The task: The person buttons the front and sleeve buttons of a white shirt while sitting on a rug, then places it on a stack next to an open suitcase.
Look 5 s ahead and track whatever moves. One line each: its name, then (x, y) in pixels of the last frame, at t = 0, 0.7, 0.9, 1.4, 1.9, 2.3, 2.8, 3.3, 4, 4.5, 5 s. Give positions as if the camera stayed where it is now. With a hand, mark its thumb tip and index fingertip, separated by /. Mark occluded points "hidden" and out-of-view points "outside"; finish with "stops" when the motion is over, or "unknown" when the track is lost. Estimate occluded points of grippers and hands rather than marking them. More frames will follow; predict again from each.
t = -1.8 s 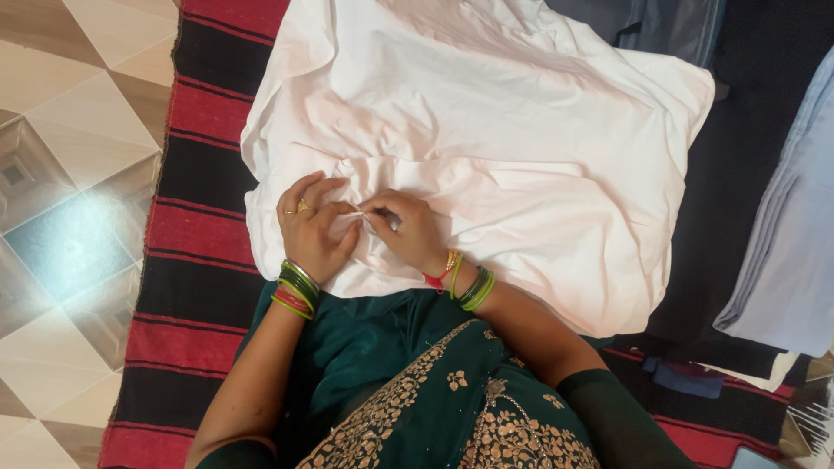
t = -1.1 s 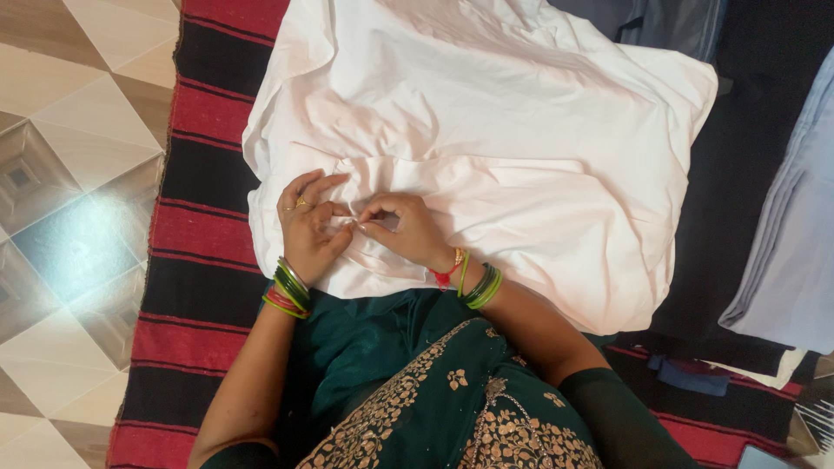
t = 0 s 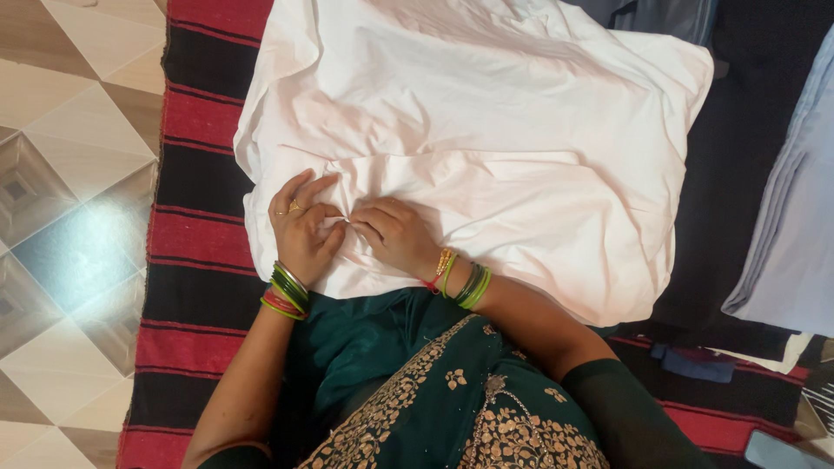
left hand: (342, 228)/(340, 221) (342, 228)/(343, 219) (341, 235)/(339, 223) (291, 212)/(274, 199) (315, 227)/(299, 199) (319, 234)/(299, 222) (317, 232)/(313, 225) (323, 230)/(313, 221) (325, 232)/(315, 223) (325, 231)/(313, 220) (319, 235)/(314, 222)
right hand: (355, 224)/(355, 218) (355, 218)/(354, 215) (354, 223)/(352, 214) (371, 225)/(376, 221) (326, 222)/(326, 204) (326, 228)/(324, 223) (325, 231)/(327, 225) (332, 232)/(328, 224) stops

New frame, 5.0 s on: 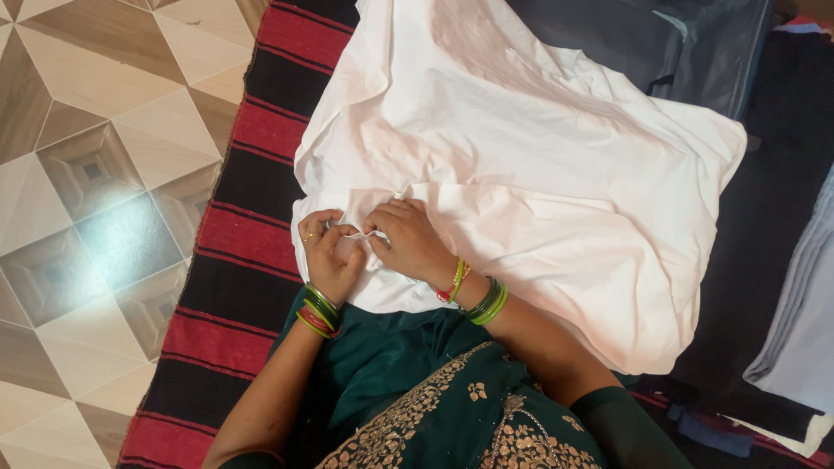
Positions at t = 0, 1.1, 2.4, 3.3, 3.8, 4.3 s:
white button-up shirt: (509, 182) (517, 177) (513, 186) (518, 196) (497, 184) (545, 172)
left hand: (358, 247)/(355, 235) (328, 223)/(325, 223) (399, 286)/(399, 266) (479, 327)/(498, 294) (466, 313)/(504, 280) (346, 244)/(374, 206)
right hand: (373, 240)/(371, 234) (408, 299)/(385, 256) (638, 362)/(646, 342) (718, 278)/(726, 269) (676, 189)/(648, 189) (762, 208)/(735, 176)

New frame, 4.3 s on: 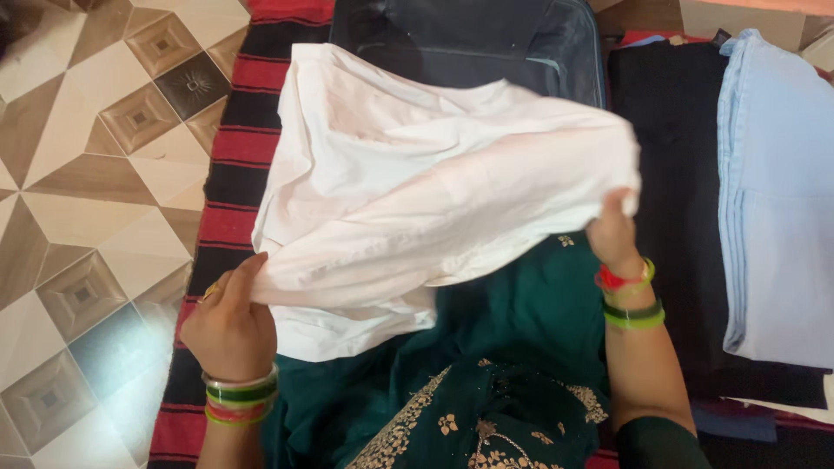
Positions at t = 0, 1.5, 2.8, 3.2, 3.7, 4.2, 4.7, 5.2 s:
white button-up shirt: (420, 202) (444, 142) (431, 148) (424, 153) (453, 218) (435, 223) (441, 236) (434, 239)
left hand: (247, 288)/(266, 253) (323, 67)/outside (227, 230)/(234, 225) (181, 202)/(170, 204) (258, 332)/(252, 325) (275, 331)/(272, 277) (268, 336)/(271, 322) (388, 385)/(401, 368)

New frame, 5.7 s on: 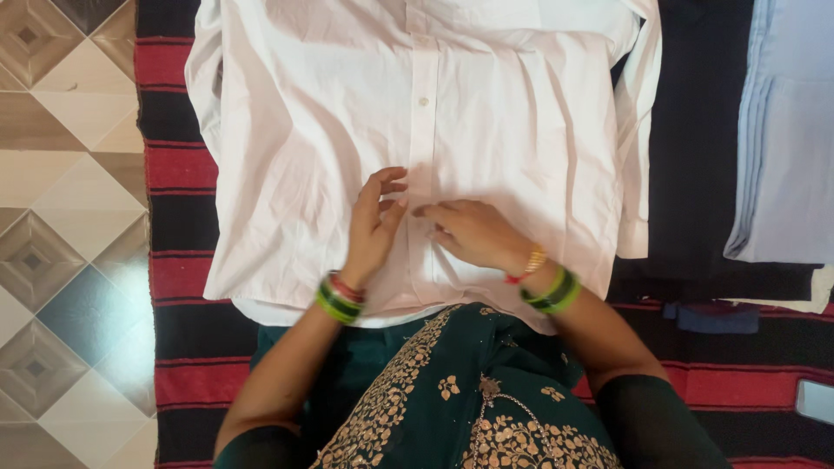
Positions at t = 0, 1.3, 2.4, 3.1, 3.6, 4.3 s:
left hand: (405, 205)/(405, 176) (419, 235)/(419, 217) (424, 232)/(420, 221) (416, 222)/(412, 211) stops
right hand: (436, 239)/(425, 221) (428, 229)/(434, 219) (433, 228)/(441, 226) (427, 227)/(419, 211) (431, 218)/(443, 208) (427, 217)/(432, 205)

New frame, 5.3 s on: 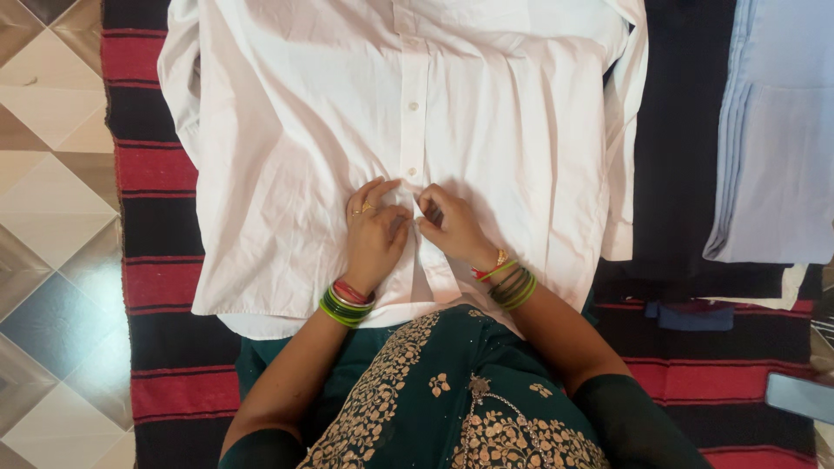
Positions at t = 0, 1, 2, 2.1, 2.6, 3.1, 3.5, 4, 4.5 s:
white button-up shirt: (408, 147) (424, 157) (419, 140) stops
left hand: (406, 226)/(406, 219) (222, 261)/(213, 251) (399, 198)/(406, 176) (404, 201)/(409, 185) (422, 203)/(418, 198) (419, 202)/(414, 199) stops
right hand: (421, 219)/(427, 209) (642, 207)/(665, 191) (421, 207)/(425, 180) (433, 201)/(433, 182) (435, 208)/(438, 198) (431, 207)/(439, 200) (432, 202)/(444, 197) (431, 200)/(443, 195) (433, 203)/(437, 195)

